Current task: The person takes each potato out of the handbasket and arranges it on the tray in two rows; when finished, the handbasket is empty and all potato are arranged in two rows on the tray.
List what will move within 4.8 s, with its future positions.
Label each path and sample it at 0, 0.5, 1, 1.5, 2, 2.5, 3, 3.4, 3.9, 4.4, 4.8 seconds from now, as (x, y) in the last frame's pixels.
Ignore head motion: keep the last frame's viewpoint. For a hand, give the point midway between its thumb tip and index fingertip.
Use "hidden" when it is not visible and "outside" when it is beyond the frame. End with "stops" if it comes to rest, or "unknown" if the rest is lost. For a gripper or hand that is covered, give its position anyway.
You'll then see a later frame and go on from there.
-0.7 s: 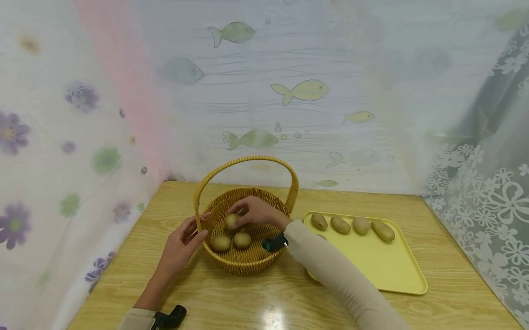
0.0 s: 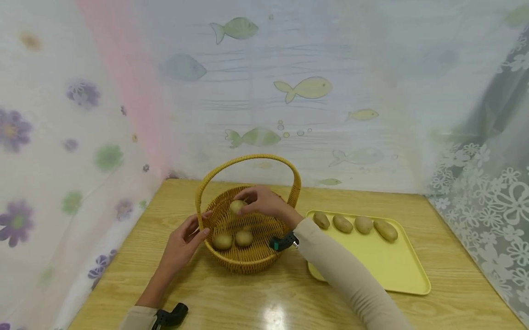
small round potato: (238, 207) (245, 204) (251, 205) (259, 207) (266, 211) (275, 213) (284, 214) (292, 216) (302, 218) (310, 222) (317, 224)
right hand: (233, 207) (240, 204) (246, 203) (254, 206) (260, 208) (269, 209) (278, 212) (286, 213) (297, 215) (306, 220) (312, 222)

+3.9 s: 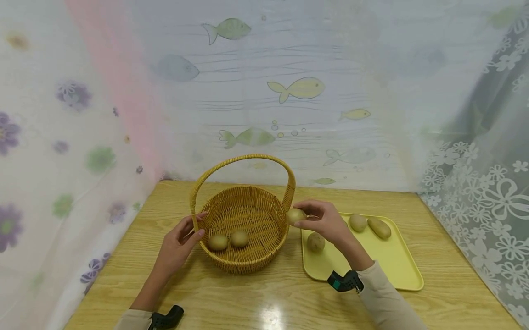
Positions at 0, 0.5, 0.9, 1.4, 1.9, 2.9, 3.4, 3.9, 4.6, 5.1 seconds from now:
small round potato: (296, 217) (305, 221) (312, 223) (321, 226) (328, 228) (335, 235) (337, 240) stops
right hand: (292, 214) (301, 219) (307, 221) (317, 224) (323, 226) (331, 232) (331, 236) (332, 237) (329, 222) (292, 214)

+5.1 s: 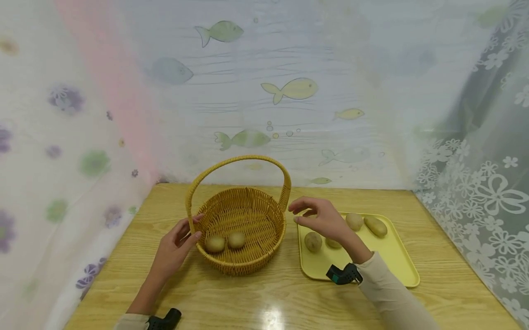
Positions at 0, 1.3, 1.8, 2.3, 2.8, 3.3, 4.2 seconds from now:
small round potato: (236, 240) (236, 240) (236, 240) (237, 240) (235, 236) (237, 228) (246, 217)
right hand: (289, 213) (233, 224) (230, 235) (233, 242) (230, 238) (232, 229) (241, 219)

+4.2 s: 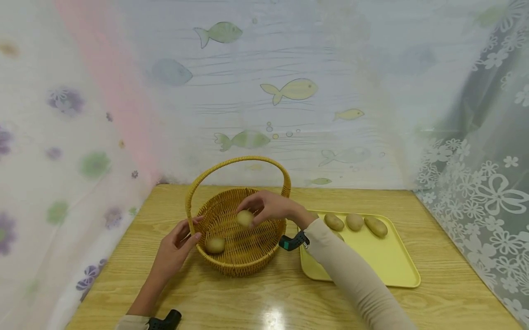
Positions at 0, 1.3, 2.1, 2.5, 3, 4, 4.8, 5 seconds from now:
small round potato: (246, 218) (261, 217) (276, 217) (285, 220) (298, 221) (327, 225) (344, 231) (347, 232)
right hand: (241, 220) (256, 218) (272, 218) (281, 220) (293, 220) (322, 225) (340, 229) (343, 230)

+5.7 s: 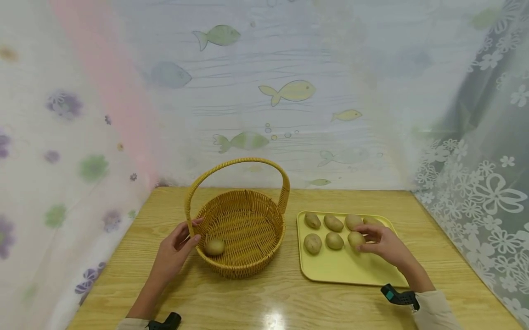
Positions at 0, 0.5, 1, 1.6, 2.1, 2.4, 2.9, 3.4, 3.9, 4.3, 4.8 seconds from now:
small oval potato: (214, 247) (214, 247) (214, 247) (214, 247) (214, 247) (214, 247) (214, 247) (213, 248) (213, 247) (212, 243) (217, 233)
right hand: (352, 237) (352, 239) (350, 233) (297, 217) (263, 213) (244, 216) (218, 228) (207, 245) (208, 250) (208, 246) (212, 234)

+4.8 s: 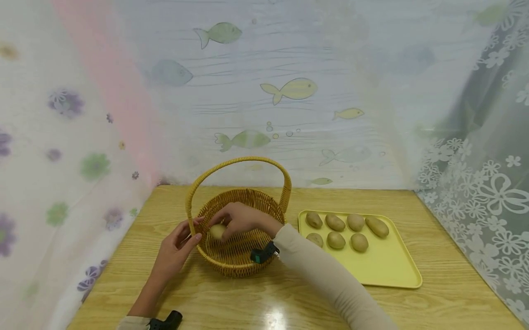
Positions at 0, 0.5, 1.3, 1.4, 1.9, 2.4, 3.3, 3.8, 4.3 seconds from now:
small oval potato: (218, 232) (227, 223) (239, 218) (241, 218) (249, 217) (257, 217) (278, 217) (295, 216) (313, 218)
right hand: (213, 233) (221, 224) (234, 220) (236, 220) (244, 218) (251, 218) (273, 217) (289, 214) (307, 216)

